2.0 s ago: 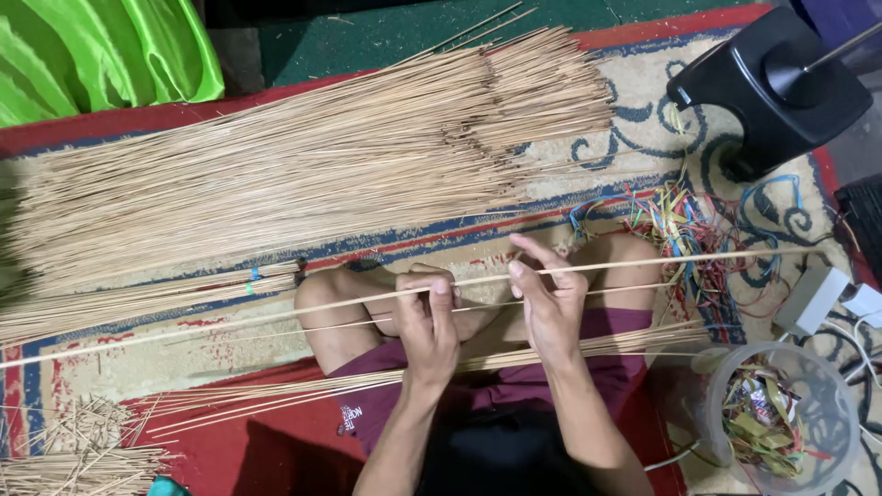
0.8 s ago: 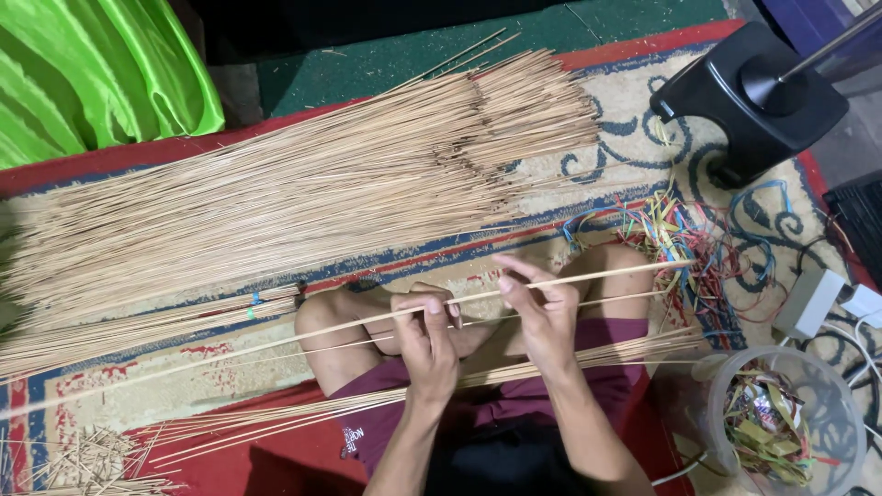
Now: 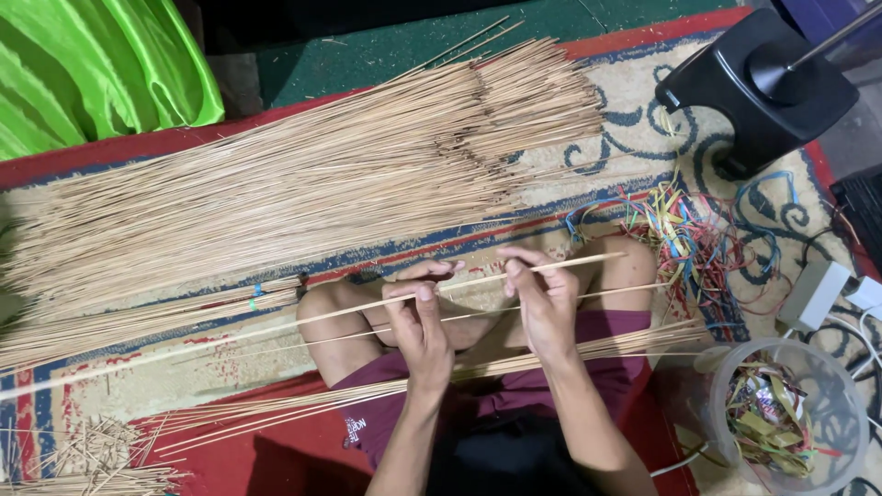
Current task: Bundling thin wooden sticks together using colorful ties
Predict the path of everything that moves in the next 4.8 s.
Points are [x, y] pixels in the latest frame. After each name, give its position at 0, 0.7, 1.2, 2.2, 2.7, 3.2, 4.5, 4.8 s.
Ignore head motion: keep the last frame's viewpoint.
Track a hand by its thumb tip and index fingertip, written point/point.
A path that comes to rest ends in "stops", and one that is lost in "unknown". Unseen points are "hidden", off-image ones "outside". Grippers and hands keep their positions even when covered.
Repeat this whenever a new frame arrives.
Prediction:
thin wooden stick: [314, 318] [291, 336] [287, 311] [276, 308] [287, 304] [393, 329] [444, 333] [444, 333]
left hand: [420, 285]/[433, 287] [441, 286]/[447, 290] [409, 283]/[418, 286] [421, 286]/[431, 287] [381, 284]/[385, 272] [244, 346]/[183, 386] [395, 252]/[387, 238] [336, 204]/[347, 207]
right hand: [508, 265]/[500, 250] [539, 265]/[521, 272] [520, 283]/[506, 283] [535, 258]/[530, 276] [557, 266]/[560, 278] [647, 285]/[652, 276] [448, 214]/[448, 211] [475, 190]/[472, 191]

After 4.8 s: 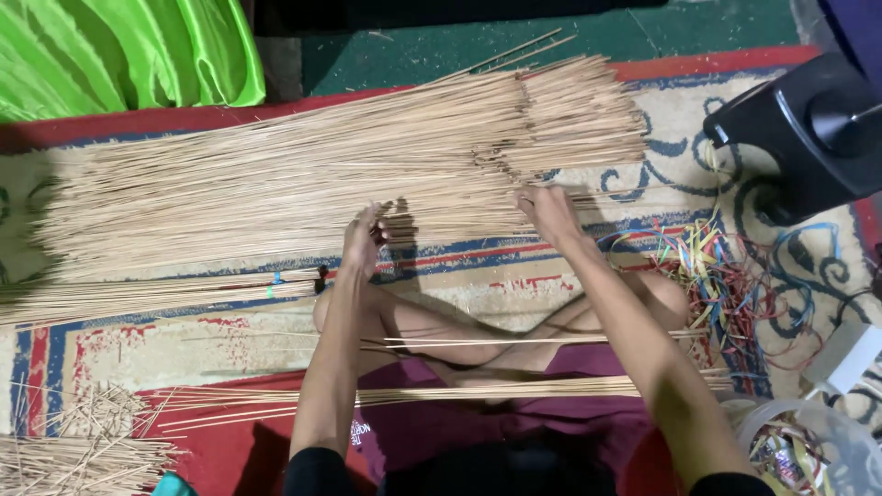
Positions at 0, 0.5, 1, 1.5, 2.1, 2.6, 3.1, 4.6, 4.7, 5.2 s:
thin wooden stick: hidden [552, 229] [641, 291] [644, 311] [598, 336] [638, 330] [674, 333] [650, 368] [633, 364] [641, 338]
left hand: [373, 203]/[382, 206] [367, 232]/[399, 229] [440, 280]/[461, 287] [451, 313]/[468, 308] [475, 348]/[491, 342] [466, 364]/[479, 327] [477, 325]/[490, 329] [462, 329]/[456, 342] [455, 330]/[452, 343] [489, 366]/[485, 371]
right hand: [516, 206]/[511, 207] [666, 201]/[691, 183] [619, 273]/[611, 267] [621, 291]/[604, 298] [609, 315]/[586, 325] [647, 304]/[619, 318] [612, 309]/[592, 317] [577, 360]/[555, 358] [576, 361]/[551, 359] [583, 348]/[556, 351]

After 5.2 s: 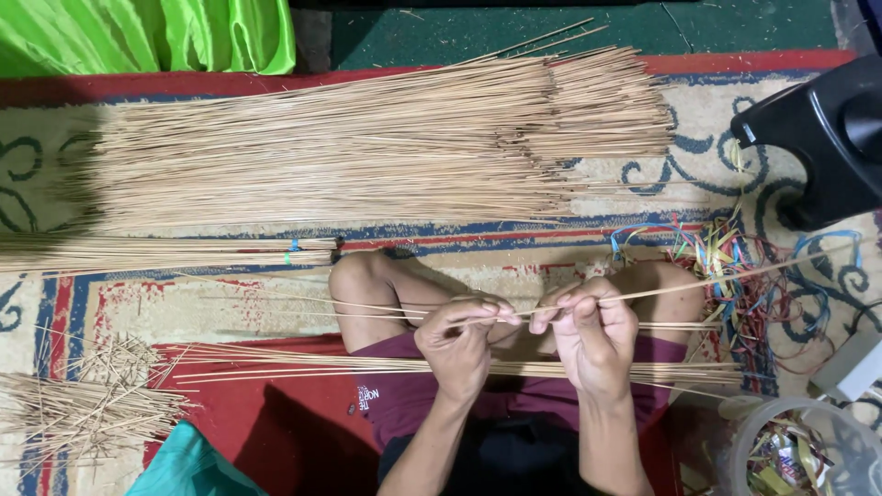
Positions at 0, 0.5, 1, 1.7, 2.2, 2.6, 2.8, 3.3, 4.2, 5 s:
thin wooden stick: [648, 292] [654, 303] [642, 313] [650, 311] [646, 302] [596, 297] [659, 300] [666, 313] [636, 313] [626, 305]
left hand: [499, 313]/[494, 319] [481, 307]/[489, 306] [463, 287]/[481, 293] [506, 297]/[510, 295] [510, 291]/[516, 289] [508, 292]/[514, 290] [531, 304]/[533, 298] [527, 301]/[528, 295] [520, 296]/[525, 293] [473, 284]/[494, 289]
right hand: [590, 302]/[563, 305] [590, 307]/[564, 308] [564, 302]/[539, 301] [549, 298]/[529, 298] [549, 289]/[530, 292] [561, 290]/[537, 289] [569, 293]/[552, 291] [564, 289]/[586, 255] [576, 297]/[593, 269] [582, 288]/[577, 281]

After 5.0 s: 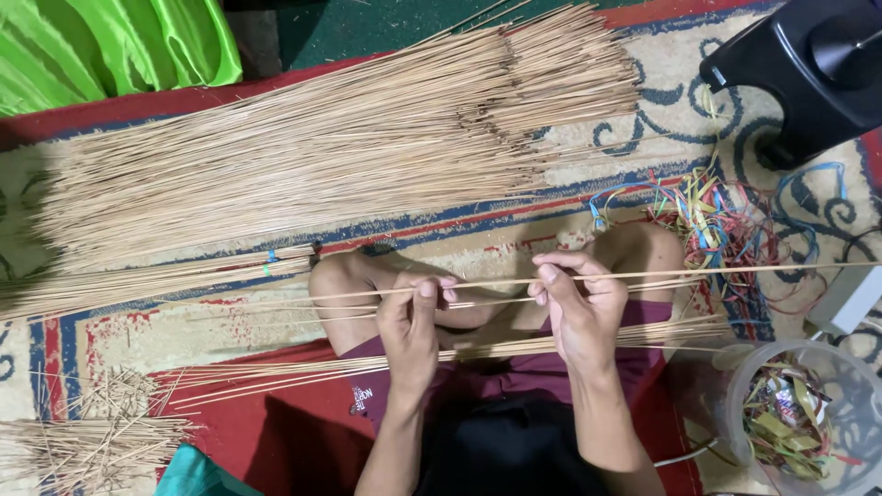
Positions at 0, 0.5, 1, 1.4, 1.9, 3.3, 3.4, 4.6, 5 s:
thin wooden stick: [586, 278] [519, 269] [528, 266] [535, 270] [562, 274] [581, 262] [605, 267] [598, 287] [595, 244]
left hand: [428, 279]/[452, 280] [447, 273]/[469, 290] [467, 268]/[466, 267] [445, 273]/[472, 278] [422, 274]/[453, 276] [381, 270]/[388, 266] [437, 281]/[441, 277] [443, 280]/[427, 283] [419, 274]/[399, 284]
right hand: [543, 266]/[538, 260] [492, 273]/[484, 278] [528, 263]/[510, 268] [512, 271]/[509, 266] [476, 292]/[476, 288] [573, 256]/[563, 256] [528, 271]/[522, 272] [487, 287]/[482, 286] [515, 258]/[501, 259]

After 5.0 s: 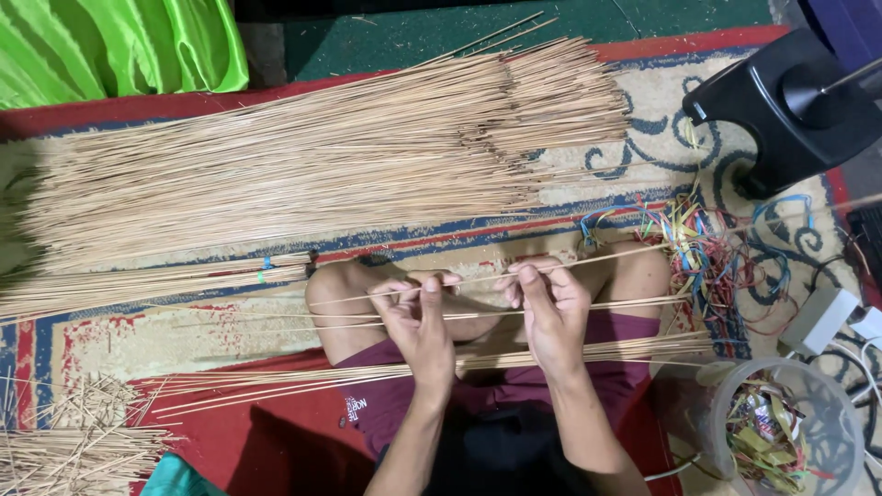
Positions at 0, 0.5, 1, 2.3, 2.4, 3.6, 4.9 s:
thin wooden stick: [599, 258] [583, 269] [569, 282] [614, 284] [592, 287] [606, 271] [613, 301]
left hand: [429, 281]/[410, 290] [408, 266]/[393, 255] [456, 270]/[451, 270] [504, 287]/[489, 290] [496, 289]/[485, 287] [504, 302]/[513, 306] [495, 289]/[472, 289]
right hand: [524, 269]/[509, 269] [515, 276]/[498, 278] [531, 278]/[512, 279] [547, 291]/[524, 289] [552, 288]/[531, 284] [551, 278]/[534, 289] [526, 290]/[518, 295]

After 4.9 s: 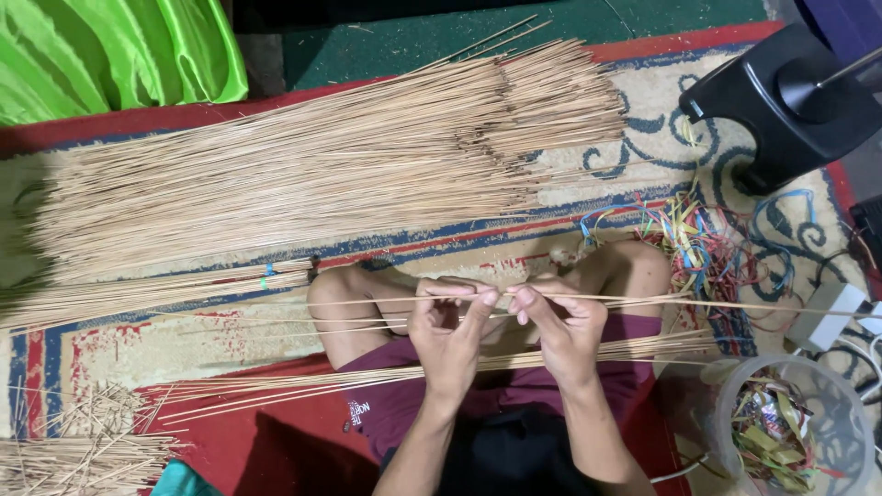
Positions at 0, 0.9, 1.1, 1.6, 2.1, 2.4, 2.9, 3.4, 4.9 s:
thin wooden stick: [606, 299] [529, 289] [518, 293] [541, 286] [567, 295] [588, 273] [585, 289] [572, 288] [587, 276]
left hand: [490, 290]/[467, 291] [495, 282]/[463, 276] [472, 265]/[453, 264] [506, 283]/[487, 278] [484, 279]/[459, 298] [485, 278]/[458, 286] [451, 270]/[424, 279] [432, 257]/[423, 271] [468, 274]/[482, 276]
right hand: [520, 291]/[513, 295] [534, 280]/[529, 269] [528, 288]/[526, 275] [552, 272]/[552, 261] [543, 283]/[543, 279] [587, 272]/[562, 272] [521, 285]/[505, 290] [530, 281]/[512, 284] [543, 267]/[522, 272]

